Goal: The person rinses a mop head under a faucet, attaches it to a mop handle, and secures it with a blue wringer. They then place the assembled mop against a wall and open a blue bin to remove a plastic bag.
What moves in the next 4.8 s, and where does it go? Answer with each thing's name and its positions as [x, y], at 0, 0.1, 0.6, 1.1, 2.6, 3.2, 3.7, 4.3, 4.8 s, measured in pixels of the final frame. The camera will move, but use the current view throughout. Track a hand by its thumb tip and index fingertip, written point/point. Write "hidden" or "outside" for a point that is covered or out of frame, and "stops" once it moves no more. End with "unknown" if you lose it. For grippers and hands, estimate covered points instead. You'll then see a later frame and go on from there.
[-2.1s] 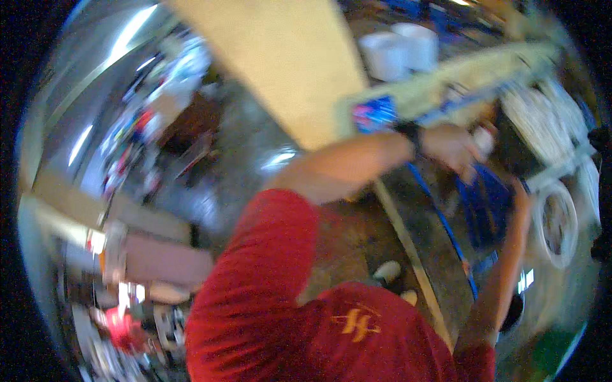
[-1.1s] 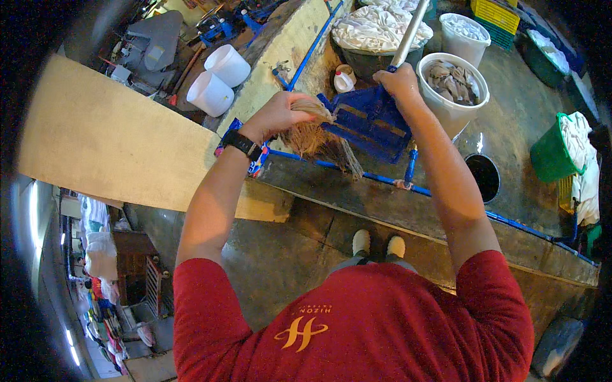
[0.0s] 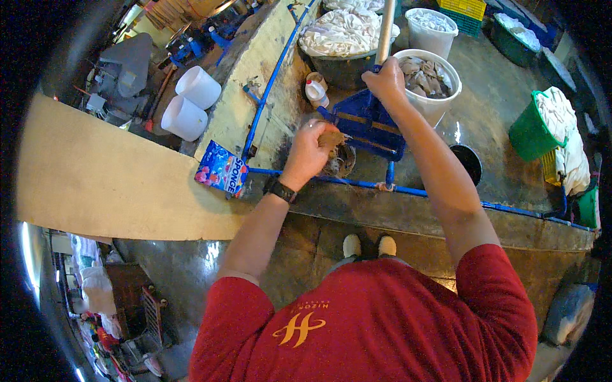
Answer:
metal mop handle with blue plastic clamp: [369, 117] [367, 122] [367, 136] [386, 138] [441, 159] [421, 138] [416, 146] [428, 148] [412, 148]
brown string mop head: [335, 149] [336, 154] [343, 173] [374, 174] [398, 193] [388, 180] [398, 192] [393, 187] [372, 179]
left hand: [330, 140]/[333, 130] [330, 146]/[327, 132] [339, 152]/[334, 146] [370, 169]/[371, 155] [409, 188]/[405, 171] [397, 165]/[398, 157] [410, 176]/[402, 154] [386, 161]/[393, 169] [351, 151]/[352, 142]
right hand: [368, 73]/[386, 65] [367, 78]/[387, 70] [371, 95]/[390, 85] [391, 95]/[406, 87] [453, 116]/[464, 110] [432, 93]/[443, 88] [422, 102]/[432, 92] [426, 104]/[433, 93] [415, 106]/[425, 96]

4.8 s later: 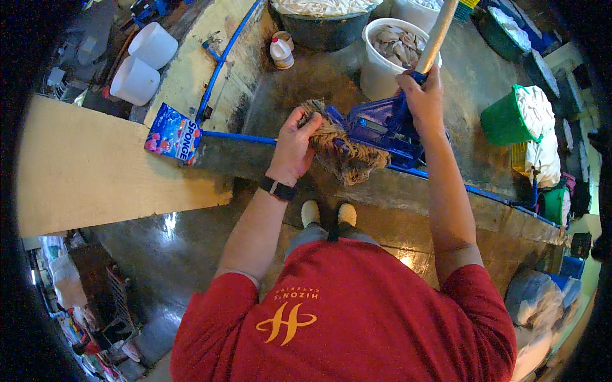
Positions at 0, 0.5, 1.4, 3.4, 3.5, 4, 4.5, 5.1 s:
metal mop handle with blue plastic clamp: [392, 120] [375, 118] [382, 133] [380, 149] [382, 156] [372, 169] [370, 165] [371, 163]
brown string mop head: [344, 151] [335, 153] [334, 157] [353, 167] [348, 171] [349, 177] [338, 183] [336, 186]
left hand: [322, 116]/[323, 107] [318, 135]/[313, 119] [319, 139]/[311, 126] [356, 161]/[347, 141] [352, 164]/[345, 147] [350, 169]/[347, 155] [336, 169]/[330, 157] [344, 164]/[343, 153]
right hand: [402, 75]/[415, 66] [392, 74]/[408, 70] [394, 88]/[411, 83] [399, 109]/[411, 107] [393, 117]/[403, 115] [379, 138]/[388, 136] [384, 184]/[389, 186] [348, 184]/[356, 185]

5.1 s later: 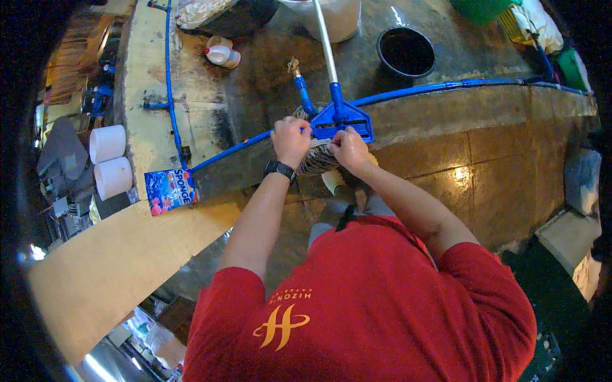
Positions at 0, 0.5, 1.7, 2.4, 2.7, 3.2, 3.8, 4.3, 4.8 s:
metal mop handle with blue plastic clamp: [339, 113] [346, 115] [352, 109] [349, 108] [353, 109] [356, 100] [350, 77] [354, 79] [360, 83]
brown string mop head: [316, 156] [321, 156] [321, 151] [322, 151] [324, 151] [326, 142] [312, 130] [321, 130] [320, 134]
left hand: [310, 130]/[304, 121] [328, 125]/[322, 125] [334, 116]/[330, 117] [335, 116]/[330, 116] [337, 116]/[332, 117] [340, 105]/[334, 108] [330, 75]/[325, 79] [336, 78]/[330, 81] [337, 82]/[332, 85]
right hand: [329, 147]/[337, 143] [344, 148]/[349, 144] [335, 149]/[331, 142] [346, 145]/[340, 138] [343, 153]/[338, 145] [356, 140]/[350, 130] [333, 121]/[327, 110] [346, 128]/[339, 113] [348, 132]/[340, 118]

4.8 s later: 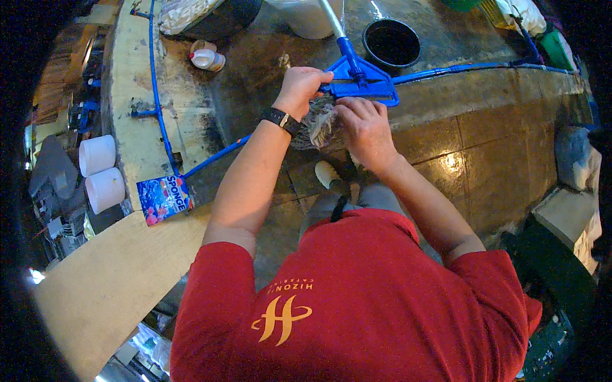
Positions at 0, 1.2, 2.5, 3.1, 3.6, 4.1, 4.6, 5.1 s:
metal mop handle with blue plastic clamp: [356, 74] [342, 55] [330, 53] [272, 41] [258, 70] [220, 100] [155, 158] [131, 210]
brown string mop head: [318, 126] [310, 117] [318, 107] [259, 98] [263, 142] [243, 168] [184, 210] [174, 260]
left hand: [332, 74]/[327, 78] [322, 60]/[318, 63] [304, 40]/[299, 50] [253, 75]/[223, 86] [212, 109]/[206, 125] [187, 159]/[190, 158] [162, 211]/[155, 210] [138, 260]/[128, 263]
right hand: [347, 123]/[339, 109] [334, 98]/[328, 87] [316, 35]/[322, 37] [257, 20]/[264, 32] [239, 52]/[239, 63] [195, 78]/[198, 64] [127, 140]/[128, 122] [98, 196]/[96, 179]

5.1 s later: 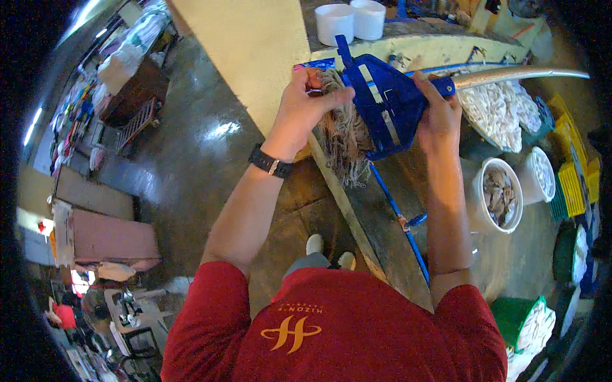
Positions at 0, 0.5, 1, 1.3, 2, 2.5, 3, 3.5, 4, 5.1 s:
metal mop handle with blue plastic clamp: [392, 100] [288, 122] [170, 199] [134, 209] [110, 162] [101, 146] [105, 122] [108, 106] [119, 90] [153, 43]
brown string mop head: [343, 131] [252, 171] [171, 224] [148, 227] [112, 182] [104, 164] [105, 137] [108, 119] [117, 103] [147, 53]
left hand: [354, 95]/[335, 72] [249, 167]/[241, 156] [173, 224]/[171, 224] [152, 227]/[150, 227] [105, 170]/[104, 172] [95, 151]/[98, 148] [97, 115]/[103, 118] [103, 102]/[106, 100] [115, 85]/[118, 83] [151, 41]/[155, 37]
right hand: [416, 75]/[427, 76] [305, 92]/[314, 87] [169, 176]/[180, 166] [133, 192]/[139, 182] [113, 153]/[116, 144] [102, 140]/[104, 133] [107, 117]/[108, 112] [109, 103]/[109, 99] [119, 87]/[121, 84] [154, 44]/[155, 44]

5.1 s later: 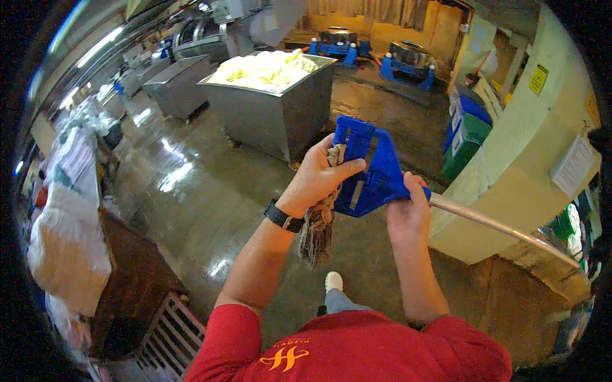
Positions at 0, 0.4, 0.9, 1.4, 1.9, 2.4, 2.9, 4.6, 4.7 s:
metal mop handle with blue plastic clamp: [375, 172] [367, 127] [349, 91] [380, 67] [401, 64] [410, 66] [414, 72] [433, 88] [433, 88]
brown string mop head: [320, 218] [325, 149] [303, 103] [349, 72] [370, 64] [387, 67] [392, 71] [402, 88] [402, 88]
left hand: [364, 163]/[360, 142] [360, 116]/[359, 107] [350, 84]/[346, 77] [382, 54]/[384, 49] [405, 54]/[413, 42] [409, 61]/[417, 52] [413, 67]/[422, 56] [437, 75]/[442, 68] [437, 75]/[442, 69]
right hand: [408, 177]/[415, 178] [387, 139]/[382, 142] [364, 74]/[370, 66] [395, 55]/[398, 47] [411, 60]/[418, 50] [418, 64]/[423, 58] [421, 66]/[426, 63] [428, 90]/[436, 89] [429, 89]/[437, 89]

